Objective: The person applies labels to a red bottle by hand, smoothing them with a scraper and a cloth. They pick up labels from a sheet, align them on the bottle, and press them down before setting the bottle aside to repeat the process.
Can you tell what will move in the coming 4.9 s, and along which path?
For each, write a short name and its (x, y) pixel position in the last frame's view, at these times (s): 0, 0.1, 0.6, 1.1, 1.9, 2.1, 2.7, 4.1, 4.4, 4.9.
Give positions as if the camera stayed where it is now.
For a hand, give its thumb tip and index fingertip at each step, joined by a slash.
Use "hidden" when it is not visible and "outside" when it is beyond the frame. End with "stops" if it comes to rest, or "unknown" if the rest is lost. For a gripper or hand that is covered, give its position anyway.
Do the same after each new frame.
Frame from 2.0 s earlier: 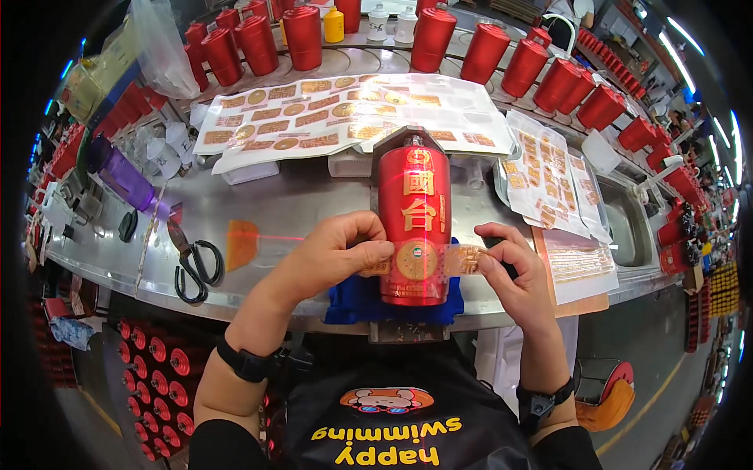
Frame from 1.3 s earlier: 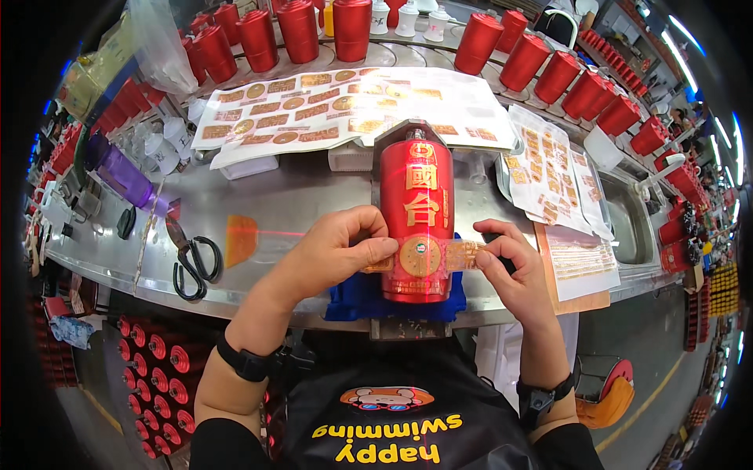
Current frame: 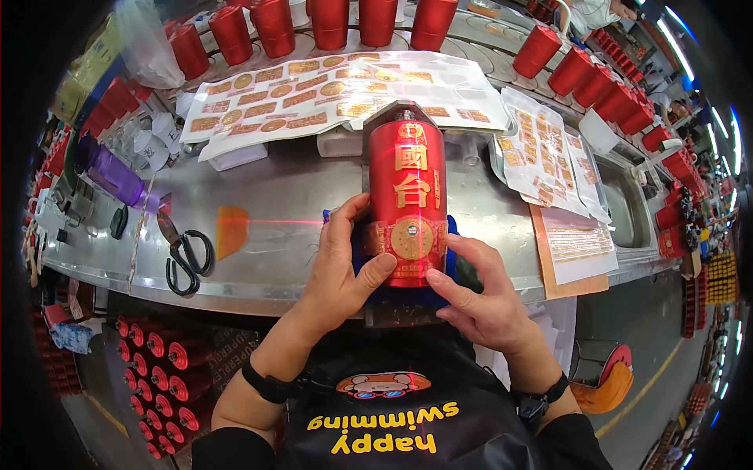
dark green scraper: (467, 274) (469, 271) (476, 268) (472, 271) (471, 297) (466, 298) (464, 294) hidden hidden hidden
left hand: (398, 261)/(365, 198) (398, 260)/(363, 197) (397, 263)/(364, 196) (394, 263)/(363, 196) (407, 279)/(380, 219) (413, 290)/(412, 253) (418, 301)/(433, 272) (394, 262)/(365, 198) (394, 251)/(365, 196) (417, 236)/(371, 183)
right hand: (440, 310)/(427, 277) (442, 305)/(430, 271) (448, 298)/(441, 264) (445, 301)/(436, 270) (481, 282)/(473, 252) (468, 285)/(458, 260) (472, 278)/(457, 256) (457, 289)/(439, 261) (457, 290)/(441, 260) (434, 293)/(435, 246)

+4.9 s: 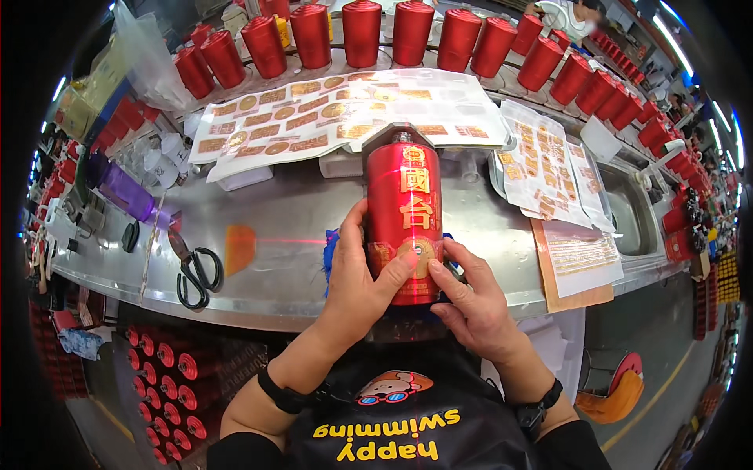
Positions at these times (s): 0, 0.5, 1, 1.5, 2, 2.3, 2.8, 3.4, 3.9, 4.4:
dark green scraper: hidden hidden hidden hidden hidden hidden hidden hidden (489, 254) (450, 206)
left hand: (414, 255)/(370, 203) (405, 305)/(370, 217) (389, 258)/(368, 212) (392, 245)/(370, 206) (416, 246)/(373, 202) (410, 251)/(367, 203) (398, 253)/(370, 204) (376, 255)/(367, 209) (398, 272)/(362, 215) (399, 258)/(366, 210)

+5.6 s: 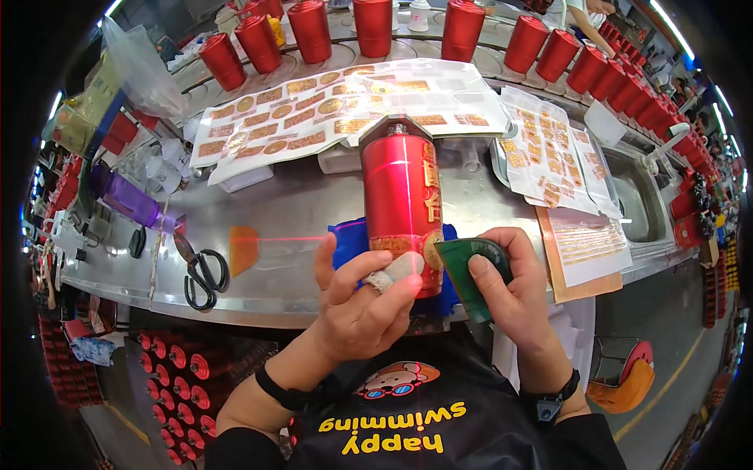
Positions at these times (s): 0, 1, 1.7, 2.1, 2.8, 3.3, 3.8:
gold label strip: (406, 247) (411, 249) (417, 252) (416, 252) (430, 252) (403, 252) (401, 252)
dark green scraper: (471, 273) (477, 212) (433, 203) (432, 204) (476, 245) hidden hidden
left hand: (402, 294)/(416, 283) (408, 294)/(370, 224) (385, 265)/(372, 233) (385, 258)/(376, 237) (418, 251)/(409, 240) (372, 245)/(359, 246) (365, 244)/(353, 245)
right hand: (471, 259)/(479, 244) (468, 197)/(464, 178) (422, 208)/(399, 177) (425, 210)/(409, 181) (474, 275)/(454, 247) (449, 282)/(429, 249) (448, 278)/(431, 239)

